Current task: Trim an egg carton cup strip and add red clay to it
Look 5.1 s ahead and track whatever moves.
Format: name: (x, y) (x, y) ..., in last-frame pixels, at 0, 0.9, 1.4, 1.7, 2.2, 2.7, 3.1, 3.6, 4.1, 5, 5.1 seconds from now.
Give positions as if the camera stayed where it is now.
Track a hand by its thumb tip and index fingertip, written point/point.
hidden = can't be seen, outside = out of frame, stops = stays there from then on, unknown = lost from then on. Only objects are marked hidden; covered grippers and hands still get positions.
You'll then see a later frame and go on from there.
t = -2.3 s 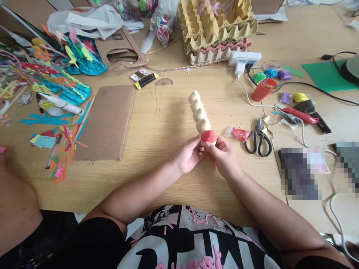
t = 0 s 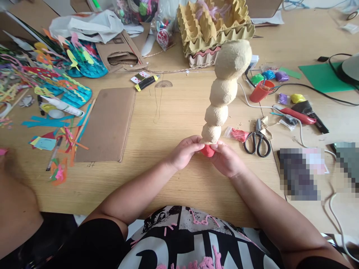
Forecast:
cream egg carton cup strip: (221, 101) (208, 100) (220, 101) (220, 101) (216, 99) (210, 105) (208, 114) (205, 119) (204, 119) stops
left hand: (206, 143)/(204, 148) (204, 140)/(205, 143) (203, 138)/(205, 142) (203, 139)/(206, 142) (207, 144)/(204, 148) (203, 135)/(208, 140) (202, 134)/(207, 138) (202, 134)/(203, 135) (202, 134)/(203, 136) (203, 136)/(206, 138) (204, 136)/(206, 138)
right hand: (211, 143)/(209, 148) (211, 140)/(208, 148) (209, 142)/(208, 149) (210, 140)/(209, 148) (209, 141)/(208, 147) (213, 137)/(211, 143) (214, 134)/(211, 141) (211, 137)/(211, 144) (208, 140)/(207, 142) (202, 142)/(207, 144) (202, 143)/(206, 144)

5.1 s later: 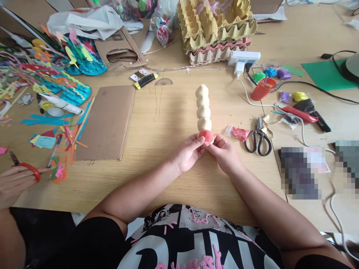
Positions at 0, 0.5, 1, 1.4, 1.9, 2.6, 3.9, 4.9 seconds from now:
cream egg carton cup strip: (204, 114) (202, 111) (205, 107) (208, 102) (197, 115) (195, 116) (207, 125) (208, 122)
left hand: (204, 134)/(207, 137) (201, 133)/(206, 138) (207, 135)/(205, 142) (208, 140)/(206, 143) (196, 126)/(202, 133) (193, 125)/(198, 128) (203, 133)/(208, 139) (203, 134)/(210, 139)
right hand: (203, 141)/(207, 142) (214, 137)/(211, 144) (209, 137)/(210, 145) (212, 136)/(213, 145) (214, 133)/(213, 142) (222, 129)/(227, 126) (213, 139)/(216, 139) (216, 135)/(215, 128)

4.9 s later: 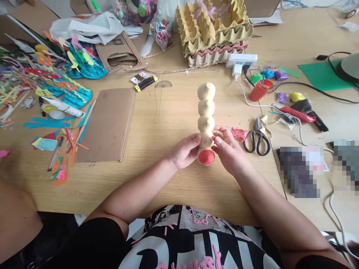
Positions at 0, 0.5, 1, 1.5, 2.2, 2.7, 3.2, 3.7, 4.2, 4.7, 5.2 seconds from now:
small piece of red clay: (214, 138) (209, 142) (207, 143) (208, 143) (208, 143) (207, 144) (207, 144) (207, 145) (207, 144) (209, 144) (210, 143)
left hand: (202, 135)/(209, 140) (204, 135)/(208, 141) (207, 137)/(208, 141) (206, 137)/(206, 141) (206, 137)/(207, 141) (207, 137)/(208, 139) (207, 138)/(208, 140) (208, 139)/(208, 141) (210, 141)/(208, 141) (212, 143)/(206, 142) (209, 140)/(210, 141)
right hand: (214, 136)/(213, 129) (208, 141)/(214, 127) (207, 143)/(211, 129) (210, 141)/(210, 128) (206, 144)/(211, 128) (208, 141)/(209, 128) (208, 141)/(211, 128) (209, 143)/(211, 128) (211, 140)/(211, 129) stops

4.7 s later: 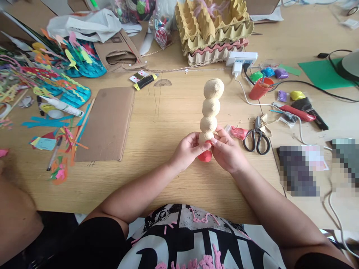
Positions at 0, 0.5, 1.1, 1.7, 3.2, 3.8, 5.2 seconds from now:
cream egg carton cup strip: (209, 120) (211, 120) (207, 121) (208, 121) (208, 123) (208, 126) (207, 127)
left hand: (212, 142)/(206, 141) (208, 139)/(210, 140) (206, 136)/(206, 141) (206, 135)/(207, 140) (208, 140)/(205, 144) (211, 140)/(208, 141) (205, 135)/(208, 140)

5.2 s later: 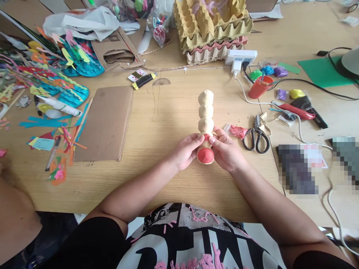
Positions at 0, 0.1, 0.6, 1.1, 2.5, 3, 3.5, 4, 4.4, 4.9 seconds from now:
small plastic bag of red clay: (236, 131) (236, 131) (236, 131) (236, 131) (236, 131) (236, 131) (236, 131) (232, 132) (230, 132) (228, 134)
small piece of red clay: (206, 137) (207, 137) (208, 137) (207, 137) (209, 140) (212, 144) (208, 138) (202, 138) stops
left hand: (204, 134)/(207, 139) (204, 134)/(207, 139) (205, 135)/(206, 140) (204, 134)/(207, 140) (211, 144)/(206, 138) (213, 148)/(208, 141) (209, 143)/(200, 128) (205, 141)/(203, 139) stops
right hand: (209, 137)/(208, 127) (209, 137)/(209, 128) (207, 138)/(206, 127) (205, 140)/(206, 125) (211, 138)/(208, 127) (212, 141)/(211, 130) (211, 132)/(205, 130) (219, 132)/(218, 124) (224, 132)/(230, 130) (225, 123)/(226, 129)

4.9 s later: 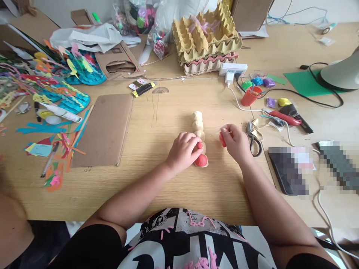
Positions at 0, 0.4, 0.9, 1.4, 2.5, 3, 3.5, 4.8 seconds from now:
small plastic bag of red clay: (223, 138) (214, 143) (207, 140) (201, 136) (208, 142) (206, 141) (210, 140) (209, 145)
left hand: (201, 147)/(201, 145) (198, 140)/(199, 143) (199, 141)/(198, 145) (202, 146)/(201, 149) (197, 144)/(199, 147) (198, 140)/(189, 140) (204, 144)/(202, 136) (205, 147)/(205, 142)
right hand: (220, 128)/(221, 134) (202, 149)/(210, 145) (205, 144)/(207, 148) (204, 145)/(203, 155) (205, 150)/(211, 160) (201, 150)/(201, 131) (208, 142)/(206, 139) (203, 146)/(212, 143)

